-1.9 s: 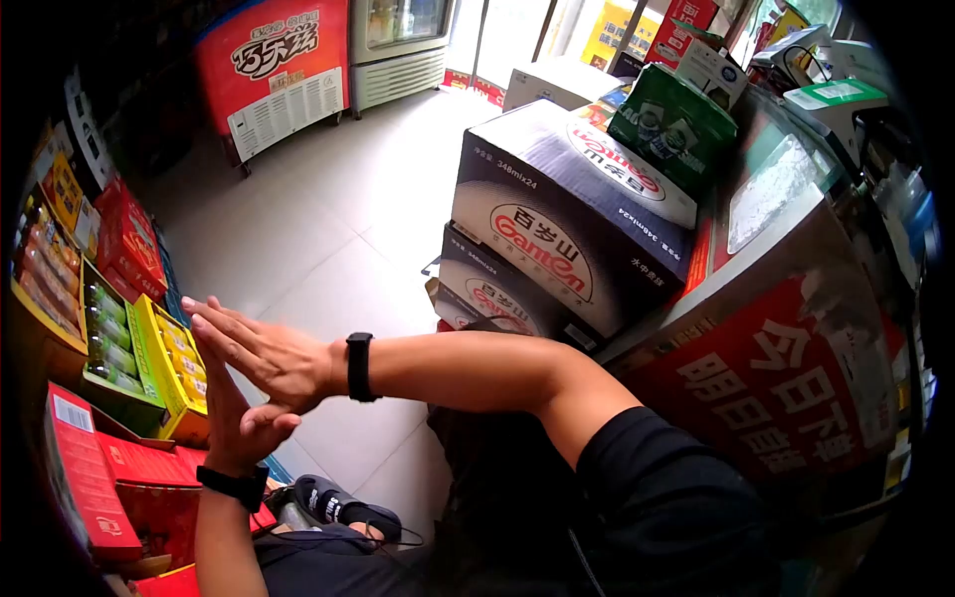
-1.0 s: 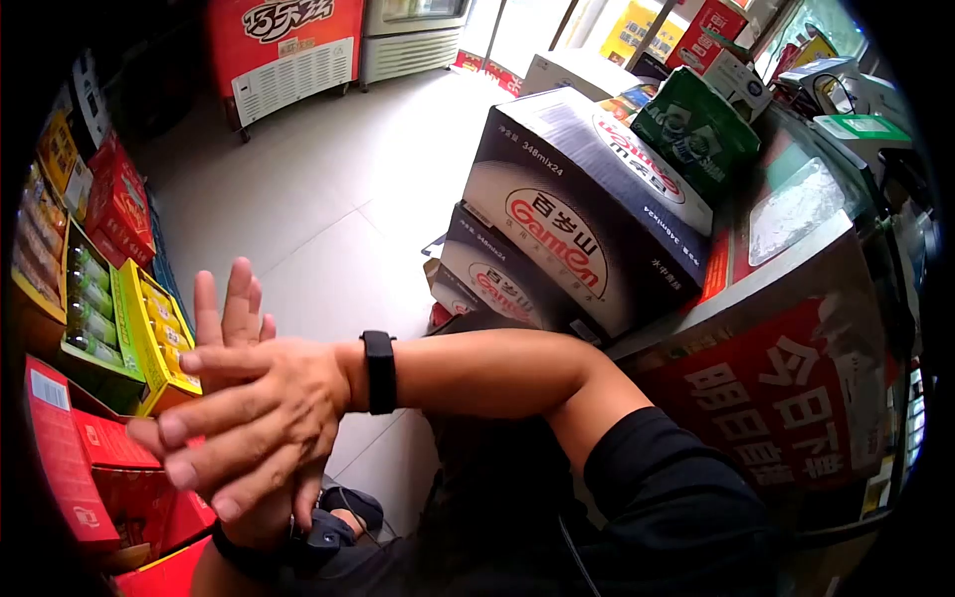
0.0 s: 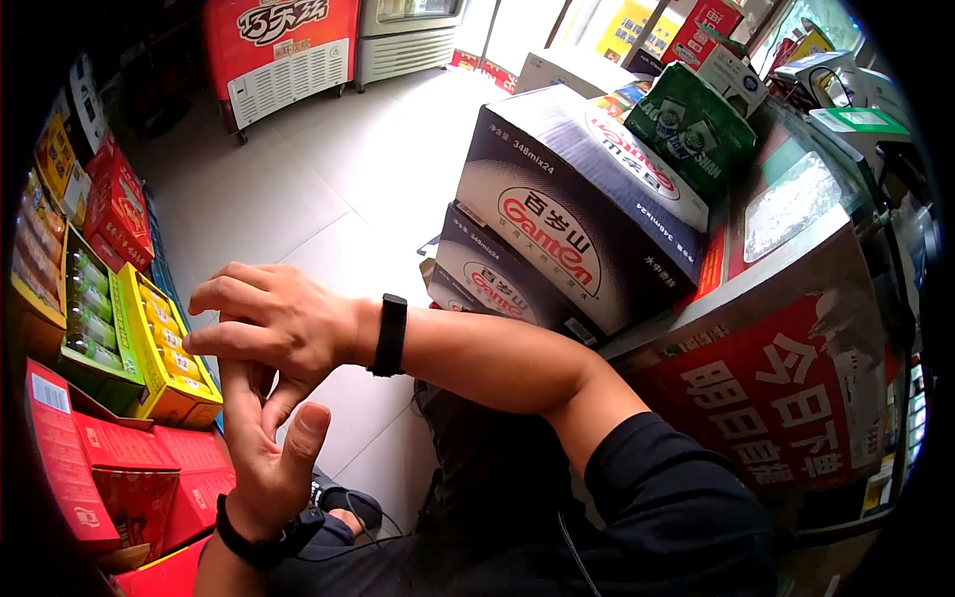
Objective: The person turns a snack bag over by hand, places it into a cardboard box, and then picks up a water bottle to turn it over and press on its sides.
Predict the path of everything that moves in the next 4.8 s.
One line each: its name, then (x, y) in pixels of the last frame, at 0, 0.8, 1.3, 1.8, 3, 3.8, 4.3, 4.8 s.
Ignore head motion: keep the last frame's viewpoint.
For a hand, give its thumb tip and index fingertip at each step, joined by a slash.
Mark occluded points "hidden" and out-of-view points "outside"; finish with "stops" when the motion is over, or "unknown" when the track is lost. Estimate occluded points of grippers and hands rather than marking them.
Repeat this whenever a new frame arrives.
left hand: (309, 416)/(247, 310) (306, 386)/(253, 307) (259, 355)/(189, 283) (256, 351)/(207, 284) (265, 394)/(228, 330) (259, 372)/(217, 304) (266, 381)/(238, 349) (294, 413)/(275, 405)
right hand: (248, 409)/(198, 345) (237, 380)/(195, 343) (229, 404)/(182, 270) (232, 411)/(198, 330) (258, 351)/(226, 270) (281, 389)/(257, 341) (279, 388)/(258, 339) (307, 411)/(289, 381)

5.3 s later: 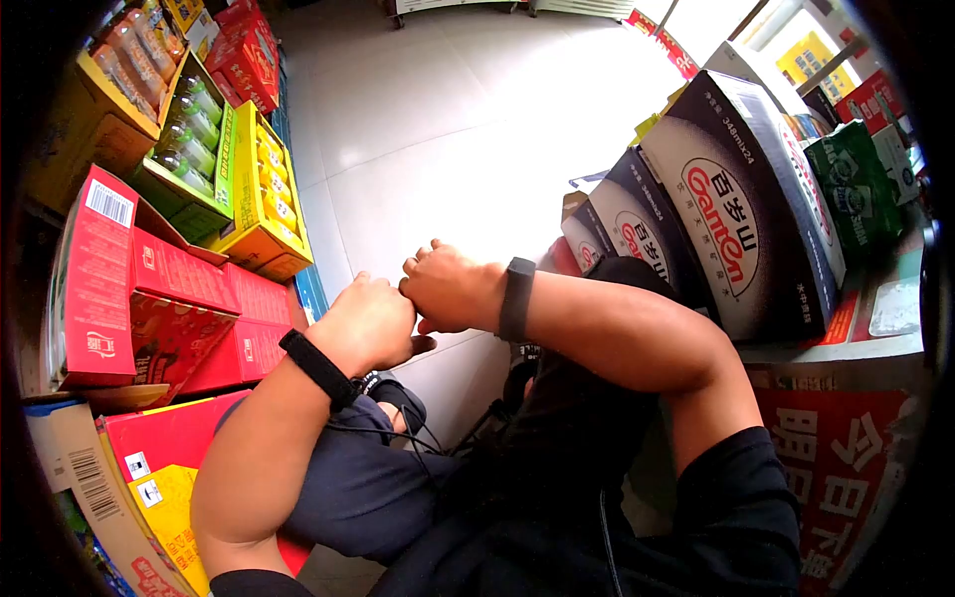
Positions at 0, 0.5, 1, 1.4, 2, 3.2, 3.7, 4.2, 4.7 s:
left hand: (429, 346)/(390, 335) (430, 346)/(389, 330) (428, 336)/(396, 324) (431, 341)/(388, 324) (432, 310)/(406, 288) (424, 308)/(425, 271) (416, 310)/(420, 274) stops
right hand: (427, 329)/(420, 297) (426, 329)/(423, 295) (426, 323)/(426, 290) (425, 326)/(424, 293) (418, 287)/(414, 259) (391, 305)/(324, 274) (397, 306)/(329, 273) stops

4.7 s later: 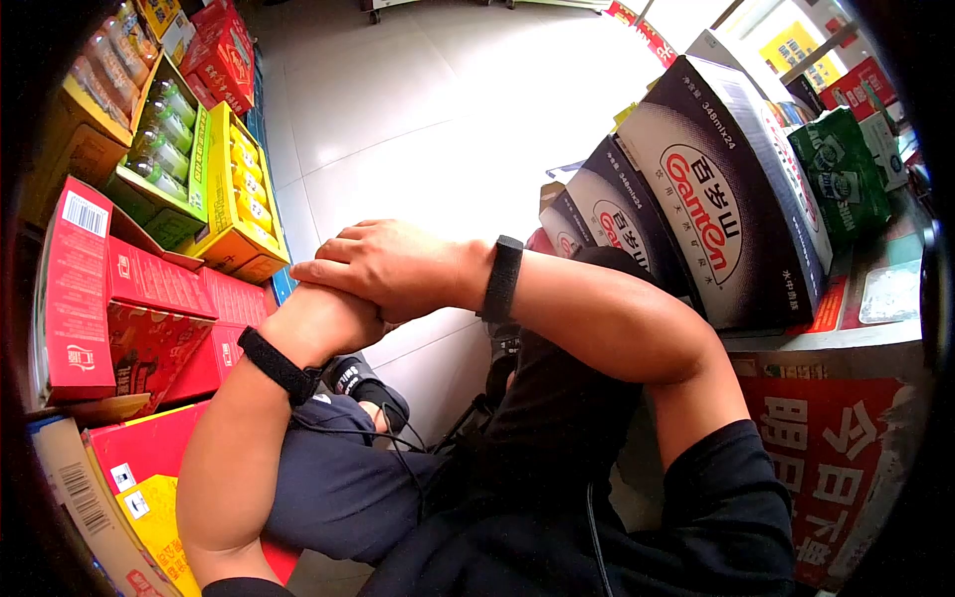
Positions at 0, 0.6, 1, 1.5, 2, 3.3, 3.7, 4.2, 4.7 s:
left hand: (389, 311)/(393, 272) (390, 311)/(397, 271) (404, 320)/(396, 274) (408, 320)/(396, 276) (406, 323)/(396, 278) (320, 294)/(317, 272) (335, 296)/(332, 265) (331, 294)/(326, 266) (326, 295)/(319, 268)
right hand: (372, 306)/(301, 274) (368, 306)/(306, 277) (370, 310)/(308, 279) (371, 307)/(308, 278) (368, 308)/(307, 280) (285, 270)/(281, 257) (292, 269)/(286, 257) (288, 267)/(283, 253) (282, 269)/(277, 254)

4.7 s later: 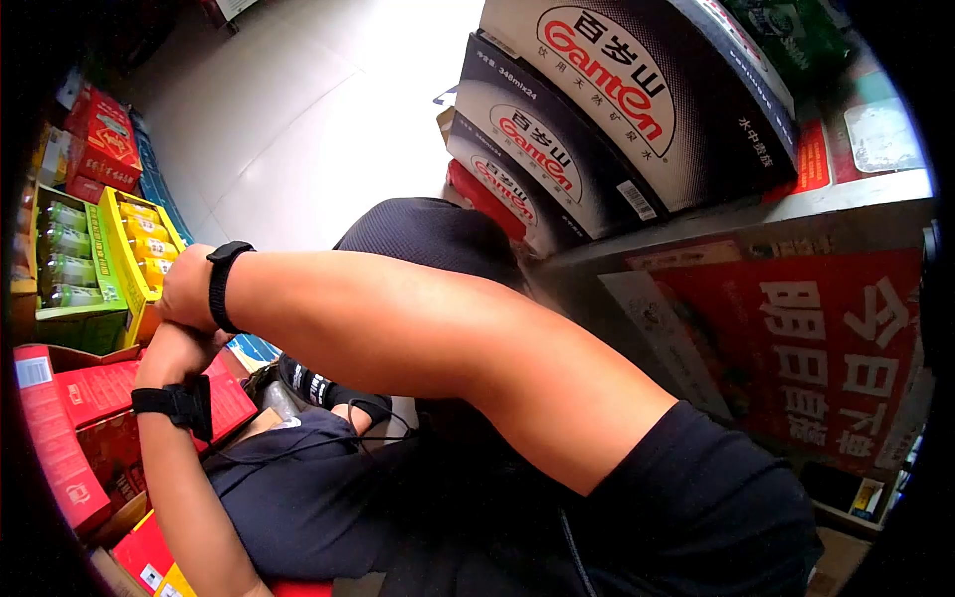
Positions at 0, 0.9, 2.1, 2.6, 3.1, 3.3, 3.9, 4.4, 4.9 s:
left hand: (234, 329)/(223, 304) (233, 328)/(222, 297) (235, 328)/(224, 300) (241, 308)/(228, 283) (316, 209)/(297, 183) (367, 154)/(345, 136) (428, 108)/(428, 112) (419, 84)/(440, 85) (475, 81)/(488, 81)
right hand: (187, 324)/(182, 310) (183, 322)/(182, 305) (193, 319)/(188, 306) (218, 299)/(209, 285) (194, 316)/(158, 266) (190, 346)/(127, 285) (246, 210)/(238, 168) (264, 200)/(243, 172) (264, 184)/(253, 163)

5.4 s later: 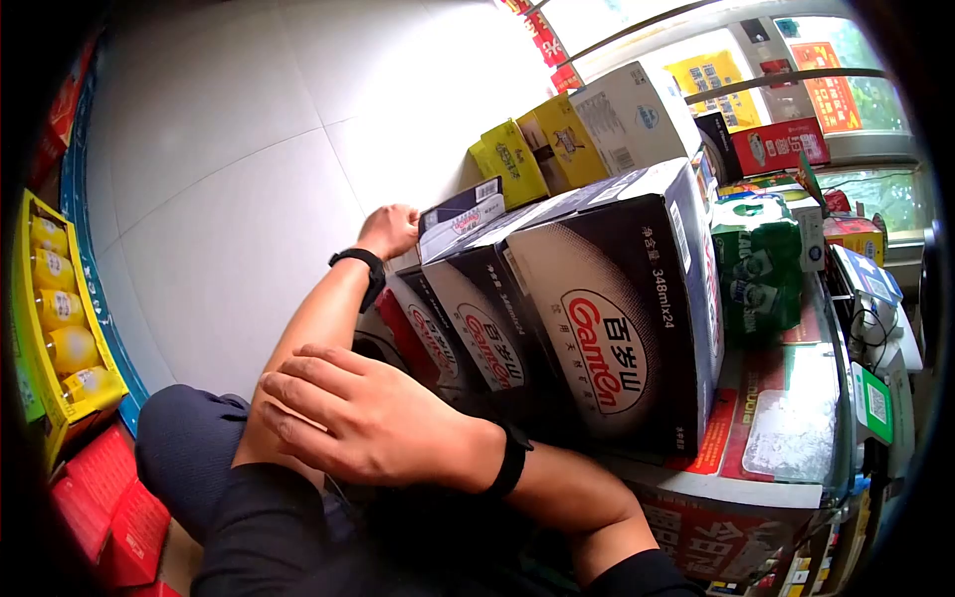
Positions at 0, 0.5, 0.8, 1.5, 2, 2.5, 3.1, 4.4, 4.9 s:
clear water bottle with white cap: hidden hidden hidden hidden hidden (379, 218) (366, 238) (350, 437) (345, 429)
left hand: (423, 223)/(411, 232) (421, 259)/(413, 270) (410, 264)/(414, 272) (432, 270)/(443, 260) (441, 247)/(447, 242) (336, 165)/(382, 187) (216, 7)/(363, 118) (117, 220)/(375, 229) (76, 257)/(373, 247)
right hand: (303, 444)/(276, 407) (320, 450)/(303, 415) (327, 462)/(309, 427) (329, 455)/(313, 422) (326, 455)/(312, 420) (335, 434)/(337, 410) (381, 354)/(440, 214) (399, 510)/(367, 417) (359, 526)/(380, 393)

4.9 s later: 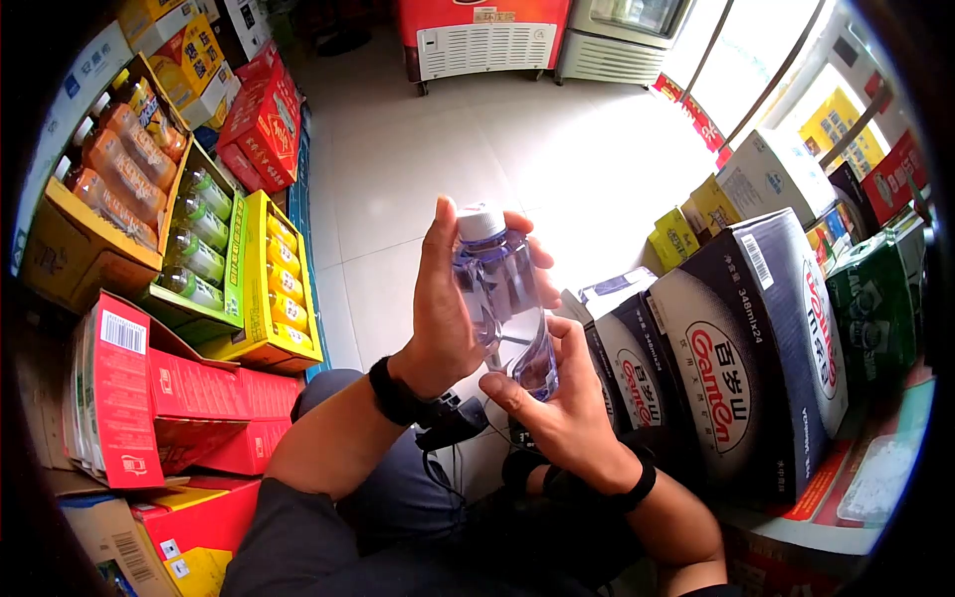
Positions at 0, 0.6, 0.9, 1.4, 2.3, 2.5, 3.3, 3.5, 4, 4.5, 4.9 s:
left hand: (425, 200)/(527, 222) (412, 199)/(508, 214) (428, 201)/(510, 219) (435, 195)/(519, 220) (423, 198)/(497, 219) (423, 195)/(501, 221) (425, 199)/(510, 222) (426, 200)/(511, 221) (438, 200)/(511, 225) (451, 201)/(512, 233) (449, 202)/(510, 229)
right hand: (487, 382)/(529, 326) (489, 394)/(509, 332) (490, 387)/(507, 333) (500, 386)/(518, 327) (516, 368)/(519, 312) (512, 373)/(520, 314) (509, 380)/(522, 317) (508, 380)/(521, 317) (515, 376)/(521, 319) (524, 370)/(521, 318) (523, 374)/(521, 318)

